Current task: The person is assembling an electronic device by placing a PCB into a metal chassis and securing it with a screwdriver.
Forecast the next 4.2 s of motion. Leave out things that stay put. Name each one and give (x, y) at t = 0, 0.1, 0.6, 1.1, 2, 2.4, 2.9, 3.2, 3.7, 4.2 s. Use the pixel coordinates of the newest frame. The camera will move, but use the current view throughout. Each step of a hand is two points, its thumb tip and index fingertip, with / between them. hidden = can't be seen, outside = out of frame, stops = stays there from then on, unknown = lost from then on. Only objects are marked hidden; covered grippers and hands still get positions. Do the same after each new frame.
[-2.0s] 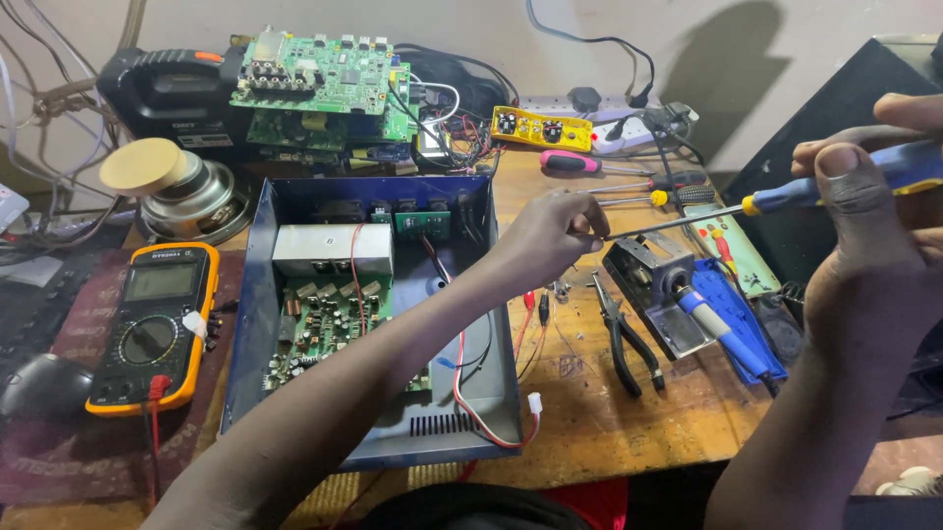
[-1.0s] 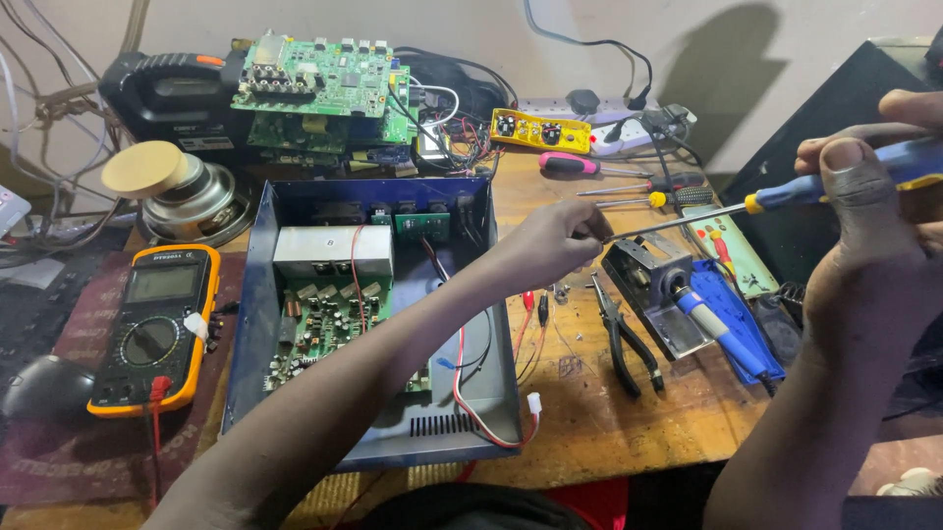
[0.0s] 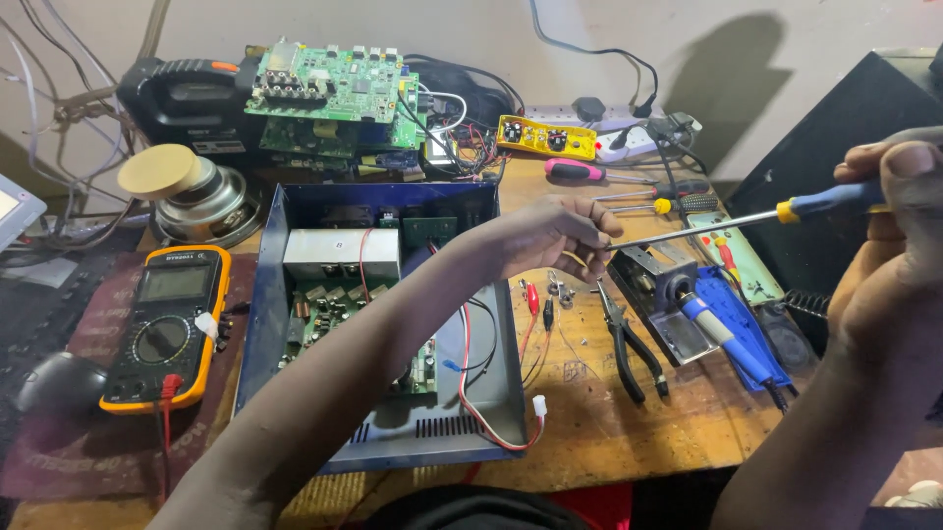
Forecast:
blue and yellow screwdriver: (810, 206) (810, 206) (817, 204) (818, 198) (817, 193) (768, 169) (610, 162) (430, 248) (214, 348) (219, 332)
small metal screw: (601, 249) (601, 246) (607, 238) (606, 232) (601, 215) (561, 223) (441, 265) (308, 377) hidden hidden
left hand: (602, 242)/(614, 235) (599, 237)/(623, 235) (609, 231)/(616, 234) (606, 223)/(614, 226) (600, 212)/(610, 210) (555, 227)/(566, 217) (438, 227)/(454, 245) (345, 235)/(361, 243) (297, 229)/(337, 214) (279, 234)/(327, 230)
right hand: (899, 157)/(867, 173) (900, 159)/(870, 172) (910, 158)/(883, 166) (911, 154)/(883, 162) (916, 149)/(879, 153) (867, 105)/(834, 112) (653, 76)/(687, 39) (438, 171)/(458, 131) (159, 313)/(187, 270) (164, 305)/(190, 274)

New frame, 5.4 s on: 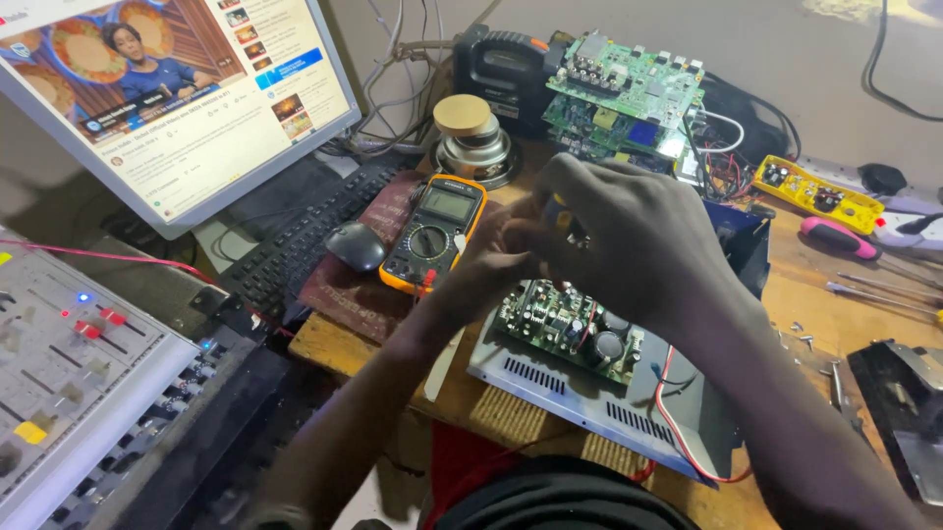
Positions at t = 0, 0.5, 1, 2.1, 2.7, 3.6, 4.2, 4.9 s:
blue and yellow screwdriver: (560, 228) (557, 236) (551, 235) (531, 244) (540, 234) (544, 244) (551, 254) (562, 234)
left hand: (552, 265)/(565, 224) (540, 279)/(548, 228) (527, 239)/(557, 249) (575, 267)/(559, 217) (522, 247)/(562, 270) (524, 242)/(559, 271) (538, 259)/(566, 270) (547, 264)/(552, 267)
right hand: (512, 234)/(544, 201) (537, 233)/(563, 207) (546, 236)/(531, 192) (528, 236)/(500, 204) (527, 243)/(512, 201) (527, 233)/(544, 199) (559, 234)/(537, 208) (541, 245)/(520, 200)

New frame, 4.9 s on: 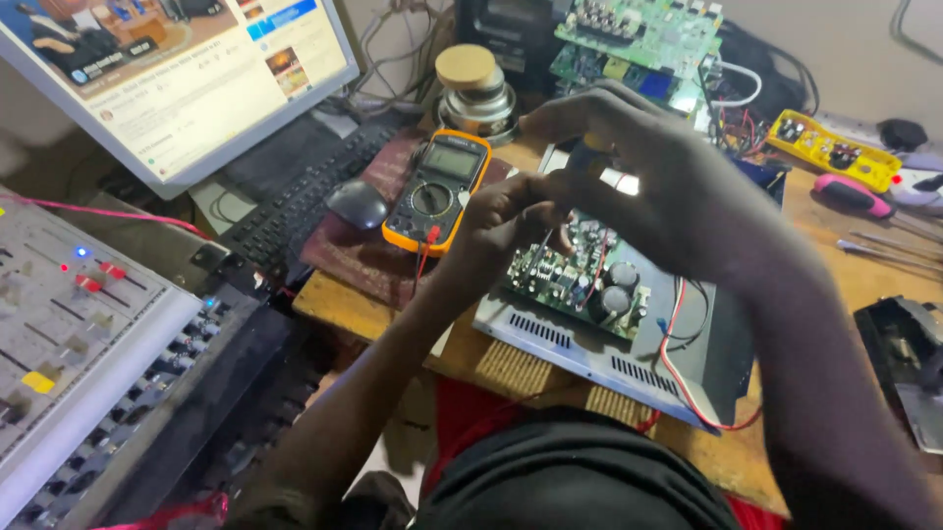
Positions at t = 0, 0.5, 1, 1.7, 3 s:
blue and yellow screwdriver: (573, 177) (554, 172) (567, 176) (562, 167) (775, 283)
left hand: (556, 212)/(560, 218) (569, 214)/(583, 204) (557, 216)/(557, 218) (541, 197)/(583, 195) (631, 187)/(636, 182)
right hand: (552, 188)/(530, 141) (546, 192)/(528, 141) (542, 191)/(560, 146) (552, 191)/(543, 127) (788, 261)/(801, 279)

